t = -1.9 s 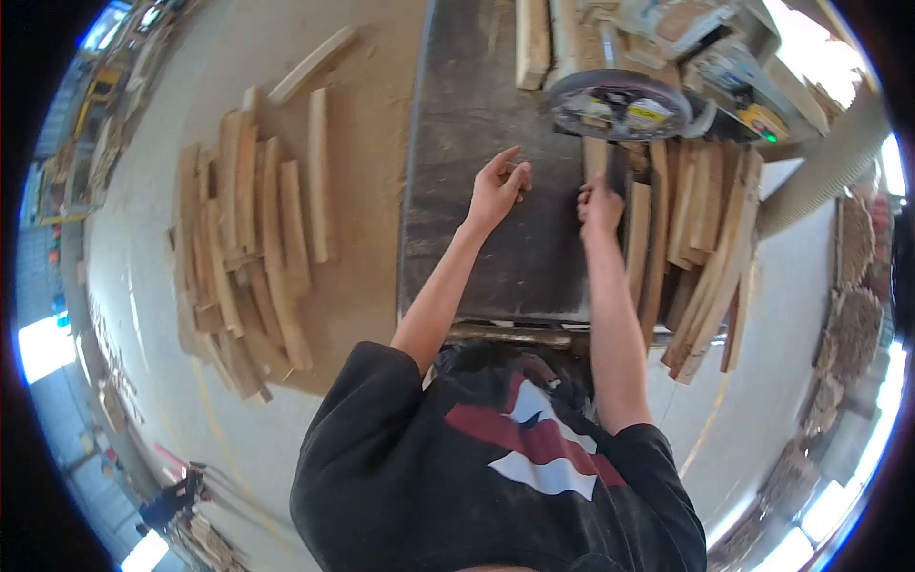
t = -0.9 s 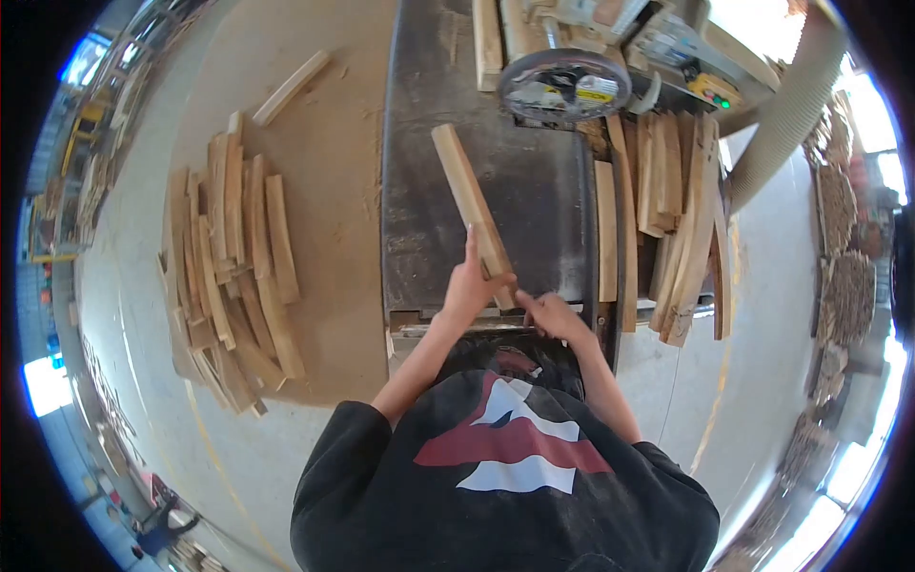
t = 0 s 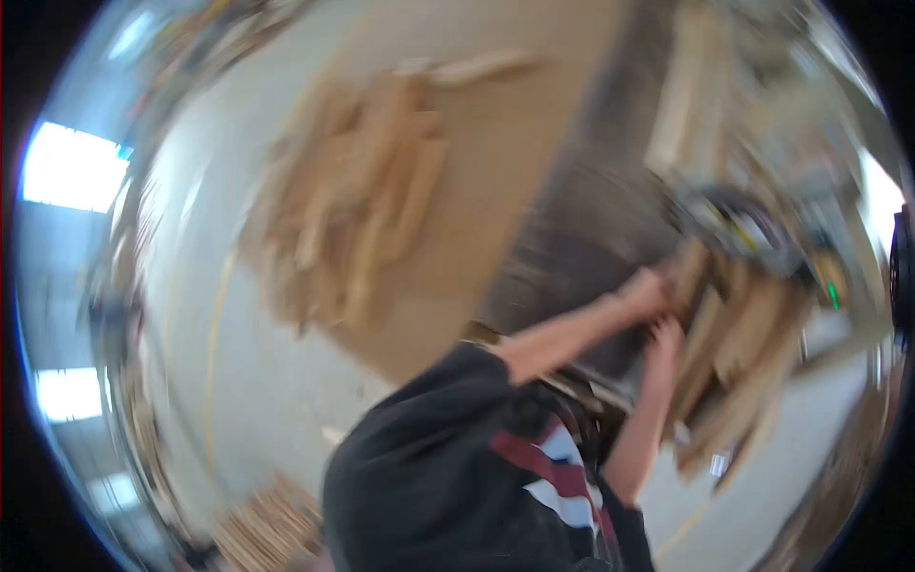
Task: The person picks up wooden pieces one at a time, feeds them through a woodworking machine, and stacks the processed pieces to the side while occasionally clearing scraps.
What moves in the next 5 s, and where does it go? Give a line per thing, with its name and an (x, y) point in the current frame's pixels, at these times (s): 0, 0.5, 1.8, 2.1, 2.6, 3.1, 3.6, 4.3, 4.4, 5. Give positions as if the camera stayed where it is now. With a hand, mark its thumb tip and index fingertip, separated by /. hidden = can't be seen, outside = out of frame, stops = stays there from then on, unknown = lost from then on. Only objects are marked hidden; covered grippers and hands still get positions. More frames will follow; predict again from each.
long pale wooden piece: (689, 275) (697, 254) hidden hidden hidden hidden hidden hidden hidden hidden
thick pale wooden piece: (323, 201) (323, 201) (382, 212) (548, 261) (640, 298) (690, 291) (680, 291) hidden hidden hidden
left hand: (677, 308)/(677, 270) (598, 351)/(603, 340) (374, 256)/(382, 240) (539, 303)/(539, 276) (629, 350)/(622, 296) (684, 314)/(686, 274) (669, 317)/(669, 280) (626, 304)/(627, 289) (599, 308)/(600, 294) (278, 178)/(265, 178)
right hand: (663, 317)/(655, 312) (700, 257)/(687, 260) (654, 300)/(656, 299) (656, 306)/(655, 304) (618, 363)/(611, 380) (670, 325)/(651, 331) (663, 328)/(645, 340) (653, 299)/(648, 304) (637, 325)/(639, 322) (596, 343)/(610, 329)

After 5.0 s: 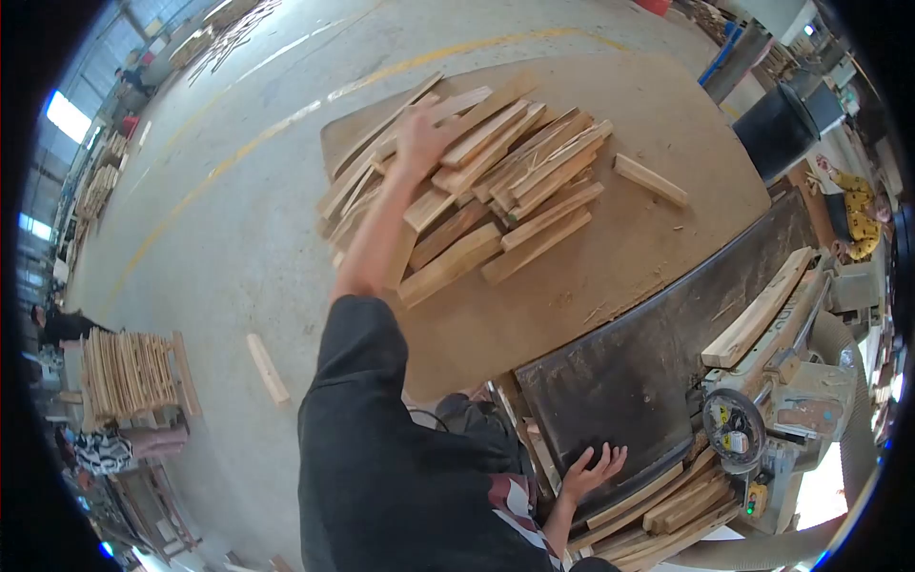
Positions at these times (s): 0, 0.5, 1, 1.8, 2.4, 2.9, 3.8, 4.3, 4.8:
short pale wooden piece: (650, 180) (650, 180) (650, 180) (650, 180) (716, 251) (641, 394) (656, 444) (683, 427) hidden
large brown board platform: (593, 236) (593, 236) (589, 200) (644, 168) (713, 264) stops
pile of curved wooden pieces: (472, 179) (472, 179) (475, 197) (531, 247) (519, 231) stops
brown wooden slat: (552, 216) (552, 216) (552, 216) (552, 216) (552, 216) (552, 216) (552, 216) (552, 216) (593, 299)
left hand: (455, 122)/(439, 108) (438, 82)/(432, 86) (490, 114)/(467, 112) (584, 154)/(569, 144) (717, 262)/(711, 256) (630, 422)/(637, 408) (652, 464)/(659, 448) (620, 396)/(626, 385) (563, 337)/(562, 317)
right hand: (597, 450)/(612, 446) (589, 403)/(607, 395) (588, 399)/(602, 394) (596, 407)/(608, 401) (602, 408)/(612, 404) (620, 431)/(599, 440) (640, 472)/(623, 467) (689, 427)/(677, 422) (652, 439)/(638, 437)

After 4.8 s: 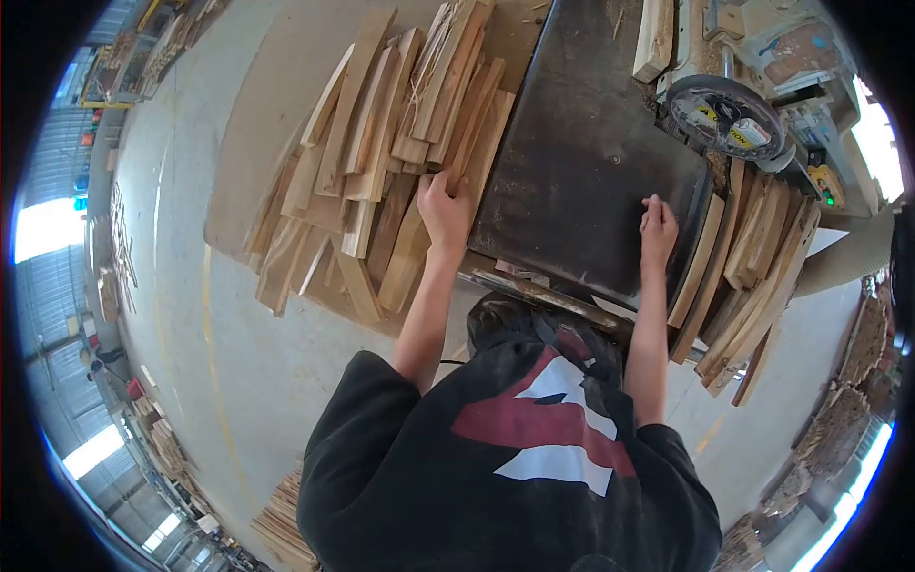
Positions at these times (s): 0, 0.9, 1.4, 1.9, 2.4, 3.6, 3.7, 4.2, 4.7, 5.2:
brown wooden slat: (473, 126) (640, 217) (684, 199) (689, 174) (698, 149) hidden hidden hidden hidden hidden
slightly curved tan wooden slat: (488, 152) (488, 152) (488, 152) (511, 169) (554, 186) (680, 161) (681, 161) (681, 142) hidden hidden
wide tan wooden piece: (405, 257) (405, 257) (405, 257) (405, 257) (405, 257) (405, 257) (405, 257) (414, 241) (457, 259) (613, 221)
left hand: (465, 183)/(446, 169) (620, 269)/(620, 237) (686, 217)/(668, 219) (566, 181)/(562, 158) (571, 241)/(555, 214) (637, 194)/(641, 167) (597, 195)/(599, 174) (425, 278)/(404, 259) (454, 289)/(456, 277) (611, 245)/(603, 241)
right hand: (655, 196)/(642, 204) (621, 276)/(597, 304) (676, 239)/(653, 252) (686, 188)/(663, 198) (689, 160)/(672, 166) (689, 176)/(668, 182) (687, 174)/(666, 180) (678, 154)/(661, 156) (657, 150)/(649, 161) (613, 293)/(595, 305)

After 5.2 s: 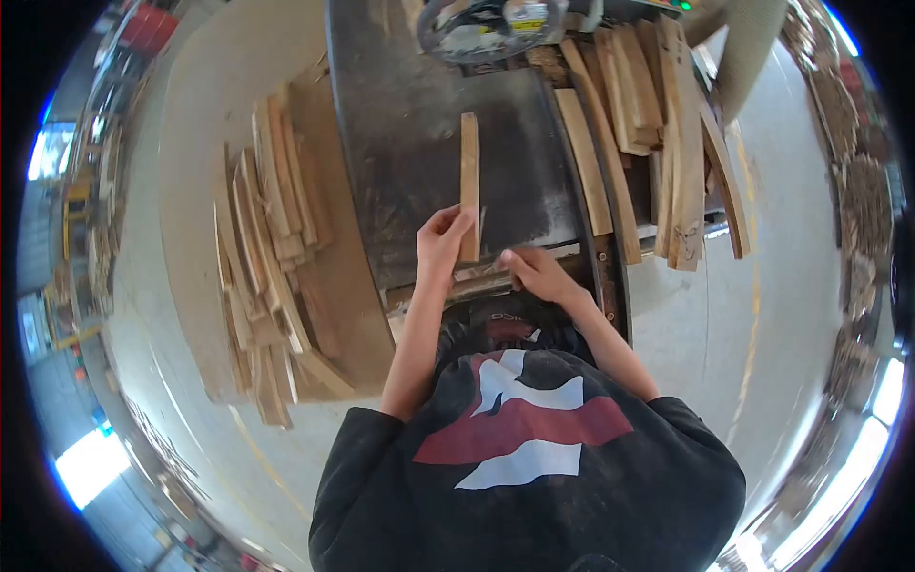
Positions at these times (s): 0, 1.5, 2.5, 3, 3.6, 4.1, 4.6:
wide pale wooden block: (326, 372) (326, 372) (373, 378) (384, 216) (536, 120) (533, 108) (525, 96)
left hand: (470, 211)/(469, 210) (258, 275)/(258, 278) (373, 428)/(392, 386) (382, 261)/(382, 219) (547, 160)/(530, 139) (538, 133)/(530, 126) (504, 154)/(502, 145)
right hand: (505, 249)/(504, 268) (453, 115)/(453, 119) outside/(392, 566) (470, 245)/(473, 268) (546, 181)/(528, 198) (545, 149)/(525, 169) (538, 120)/(523, 139)

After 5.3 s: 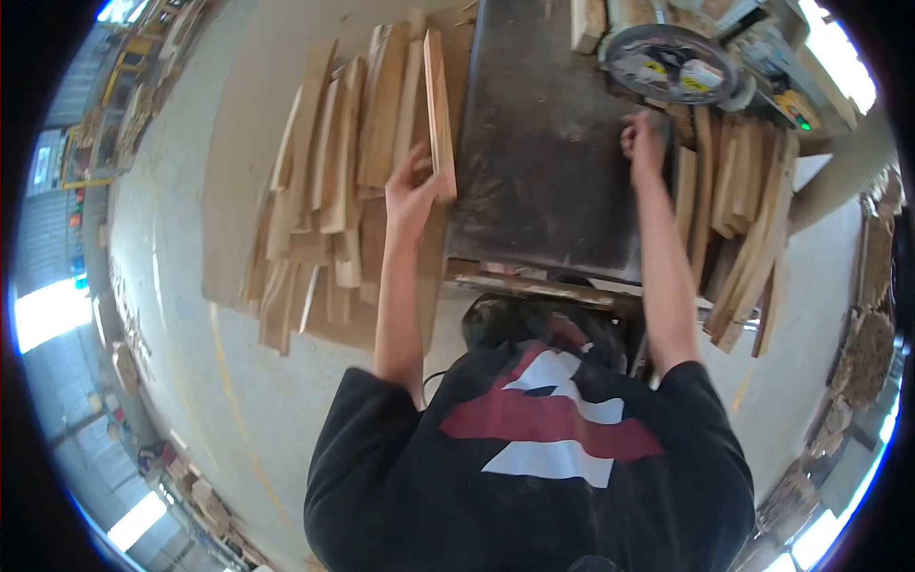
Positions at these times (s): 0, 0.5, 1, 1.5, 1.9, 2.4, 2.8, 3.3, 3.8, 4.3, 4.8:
rough-edged wooden slat: (439, 114) (614, 196) (656, 138) (655, 105) hidden hidden hidden hidden hidden hidden hidden
narrow pale wooden stick: hidden hidden hidden hidden (449, 142) (562, 200) (594, 216) (487, 229) (439, 182) (422, 144) (472, 122)
short reddish-brown wooden piece: hidden hidden hidden hidden (464, 155) (569, 209) (563, 214) stops
bark-edged wooden piece: hidden hidden hidden hidden hidden (437, 138) (437, 138) (437, 138) (458, 144) (459, 158) (457, 147)
left hand: (452, 176)/(430, 151) (612, 247)/(603, 198) (649, 144)/(640, 125) (426, 151)/(418, 124) (467, 197)/(445, 163) (540, 243)/(533, 218) (533, 229)/(551, 242) (442, 206)/(428, 203) (448, 200)/(451, 205) (459, 201)/(467, 226) (466, 196)/(458, 180)
right hand: (642, 115)/(620, 125) (612, 267)/(594, 302) (653, 165)/(631, 173) (653, 103)/(636, 114) (631, 161)/(622, 167) (571, 254)/(573, 271) (562, 248)/(557, 260) (529, 270)/(540, 283) (484, 215)/(479, 220) (470, 202)/(481, 185) (519, 175)/(500, 171)

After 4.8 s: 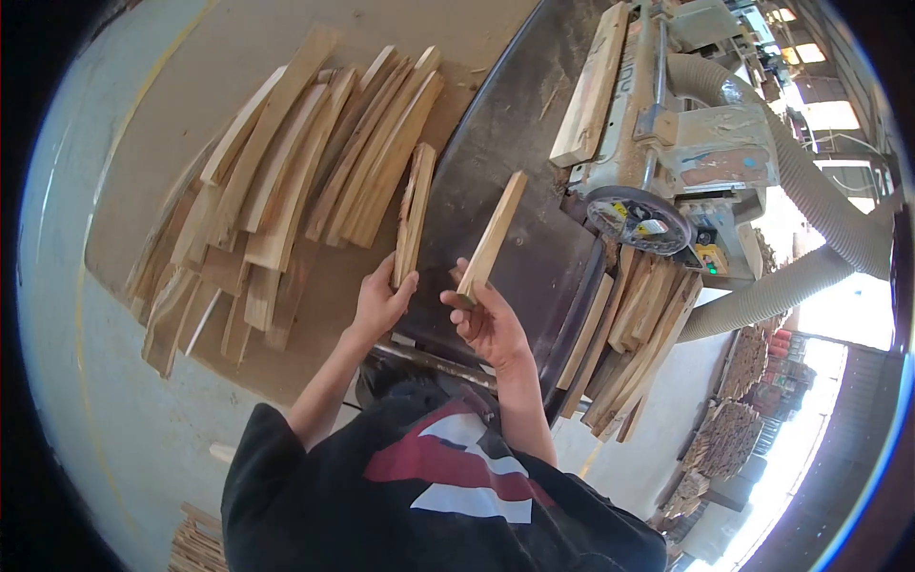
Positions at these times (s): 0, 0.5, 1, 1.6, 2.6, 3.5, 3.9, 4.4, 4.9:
narrow pale wooden stick: (492, 237) (620, 41) hidden hidden hidden hidden hidden hidden hidden
short reddish-brown wooden piece: (492, 311) (492, 311) (492, 311) (492, 311) (486, 308) (523, 296) (532, 290) (584, 267) (591, 240)
bark-edged wooden piece: (413, 216) (412, 216) (529, 289) (562, 277) hidden hidden hidden hidden hidden
left hand: (417, 276)/(409, 254) (416, 269)/(413, 248) (504, 343)/(507, 318) (579, 303)/(560, 263) (472, 316)/(468, 297) (517, 330)/(513, 308) (539, 330)/(528, 301) (579, 294)/(574, 271) (587, 248)/(581, 245)
right hand: (484, 280)/(461, 266) (498, 148)/(476, 144) (514, 338)/(495, 339) (558, 322)/(537, 343) (571, 283)/(557, 292) (520, 348)/(527, 353) (523, 344)/(515, 352) (574, 311)/(553, 314) (586, 251)/(569, 250)

